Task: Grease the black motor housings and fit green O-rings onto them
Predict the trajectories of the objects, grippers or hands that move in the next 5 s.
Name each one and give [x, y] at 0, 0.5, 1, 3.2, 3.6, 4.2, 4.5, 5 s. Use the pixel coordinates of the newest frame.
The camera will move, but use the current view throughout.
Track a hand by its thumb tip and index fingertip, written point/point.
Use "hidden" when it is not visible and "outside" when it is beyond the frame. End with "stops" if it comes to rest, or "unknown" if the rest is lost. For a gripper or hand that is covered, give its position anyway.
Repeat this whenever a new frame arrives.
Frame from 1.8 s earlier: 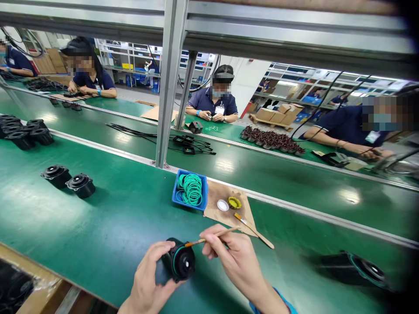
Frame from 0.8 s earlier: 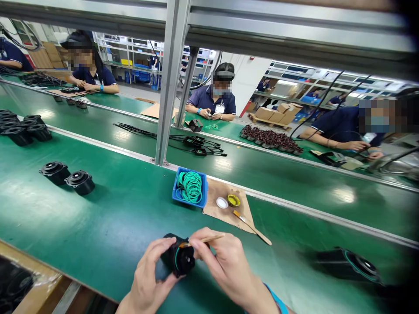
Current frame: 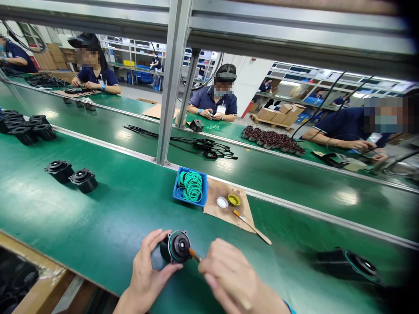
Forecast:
wooden-handled brush: [216, 277] [204, 234] [218, 248] hidden [259, 248] [201, 181] [201, 181] [225, 187]
black motor housing: [175, 248] [176, 245] [183, 256] hidden hidden [365, 269] stops
black motor housing: [84, 181] [84, 181] [84, 181] [114, 202] [165, 246] [188, 259] stops
black motor housing: [60, 171] [60, 171] [60, 171] [94, 196] [145, 229] stops
left hand: [178, 260]/[161, 232] [172, 259]/[164, 229] [174, 270]/[175, 229] [128, 202]/[119, 194] [155, 270]/[163, 217] [188, 279]/[184, 238] [185, 275]/[180, 244] [185, 275]/[176, 241]
right hand: [211, 271]/[201, 278] [184, 278]/[195, 244] [202, 311]/[211, 263] unknown

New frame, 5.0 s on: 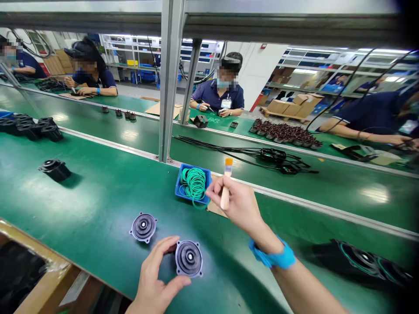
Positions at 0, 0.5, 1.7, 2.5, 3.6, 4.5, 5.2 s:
wooden-handled brush: [227, 184] [217, 237] [270, 256] [227, 253] [247, 258] [239, 280] [217, 300]
black motor housing: [189, 259] [188, 257] [187, 261] [187, 260] [197, 275] [202, 276] [202, 271]
green O-ring: [200, 200] [189, 249] [186, 260] [187, 263] [200, 284] [205, 281] [205, 267]
left hand: [186, 275]/[177, 239] [193, 287]/[186, 245] [191, 273]/[173, 239] [191, 281]/[175, 246] [205, 295]/[193, 270] [208, 289]/[200, 266] [204, 282]/[198, 257]
right hand: [208, 192]/[215, 196] [195, 255]/[205, 248] [289, 260]/[239, 226] [215, 242]/[221, 259] [225, 251]/[234, 274] [213, 270]/[223, 288] outside

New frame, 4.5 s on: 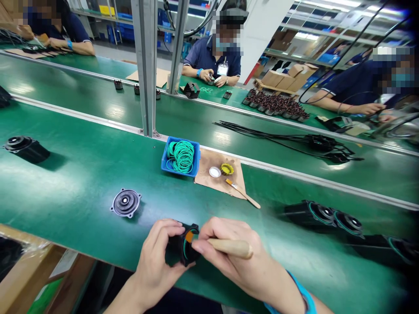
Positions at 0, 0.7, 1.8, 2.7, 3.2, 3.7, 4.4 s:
wooden-handled brush: [219, 245] [197, 262] [218, 209] [191, 156] [196, 184] [188, 221] [192, 249]
black motor housing: [183, 244] [184, 237] [203, 218] [349, 224] stops
black motor housing: [126, 203] [126, 203] [126, 203] [147, 218] [160, 227] [154, 227] [159, 226]
green O-ring: [188, 245] [189, 234] hidden hidden hidden hidden hidden
green O-ring: hidden hidden hidden hidden [169, 204] [161, 223] [162, 225]
right hand: [194, 240]/[204, 252] [203, 282]/[206, 287] [198, 226]/[213, 215] [190, 159]/[190, 166] [177, 188]/[189, 194] [168, 250]/[179, 234] [177, 251]/[176, 259]

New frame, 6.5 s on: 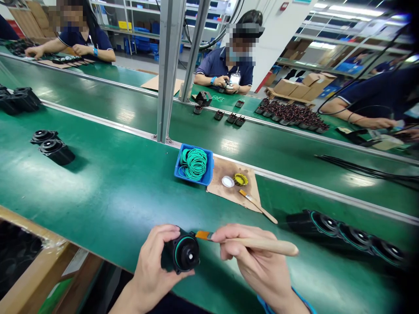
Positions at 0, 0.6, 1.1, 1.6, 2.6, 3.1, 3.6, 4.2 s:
wooden-handled brush: [245, 243] [230, 242] [222, 295] [240, 261] [264, 235] [227, 243] [235, 277] [240, 279]
green O-ring: [186, 253] [192, 256] [194, 245] [190, 246] [180, 246] [183, 251] [183, 243] [185, 245]
left hand: [195, 267]/[179, 237] [198, 263]/[188, 242] [192, 251]/[187, 235] [196, 259]/[182, 233] [195, 270]/[174, 231] [200, 283]/[177, 235] [195, 268]/[178, 231] [196, 276]/[180, 234]
right hand: [219, 237]/[211, 250] [204, 238]/[198, 252] [194, 295]/[197, 295] [221, 260]/[221, 287] [241, 226]/[225, 236] [212, 246]/[200, 235] [222, 289]/[195, 273] [224, 289]/[202, 285]

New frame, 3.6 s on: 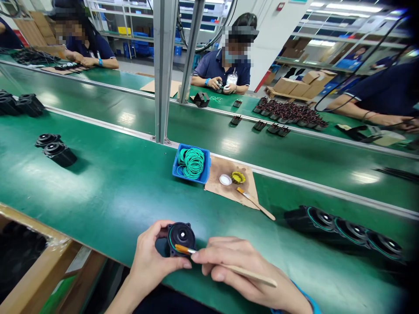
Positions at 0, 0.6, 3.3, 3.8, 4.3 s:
wooden-handled brush: [226, 266] [231, 268] [249, 224] outside outside
black motor housing: [180, 240] [181, 242] [221, 212] [418, 274] outside
right hand: [213, 277]/[189, 263] [216, 277]/[196, 275] [230, 228]/[246, 220] outside [415, 264]/outside

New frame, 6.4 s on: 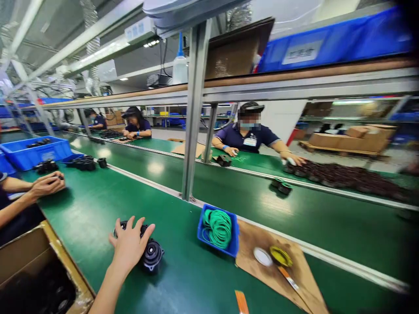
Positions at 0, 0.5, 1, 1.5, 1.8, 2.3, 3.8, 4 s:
wooden-handled brush: hidden [337, 264] [319, 263] [316, 267] [312, 267] [308, 274] [301, 297] [305, 283]
black motor housing: [151, 256] [196, 295] [234, 304] [236, 305] stops
black motor housing: [142, 233] [153, 250] stops
black motor housing: [122, 229] [134, 239] stops
left hand: [148, 224]/[142, 218] outside/[204, 281] outside/[238, 290] outside/[240, 289] outside/[240, 290] outside/[241, 291] outside/[238, 289] [228, 269]/[226, 258]

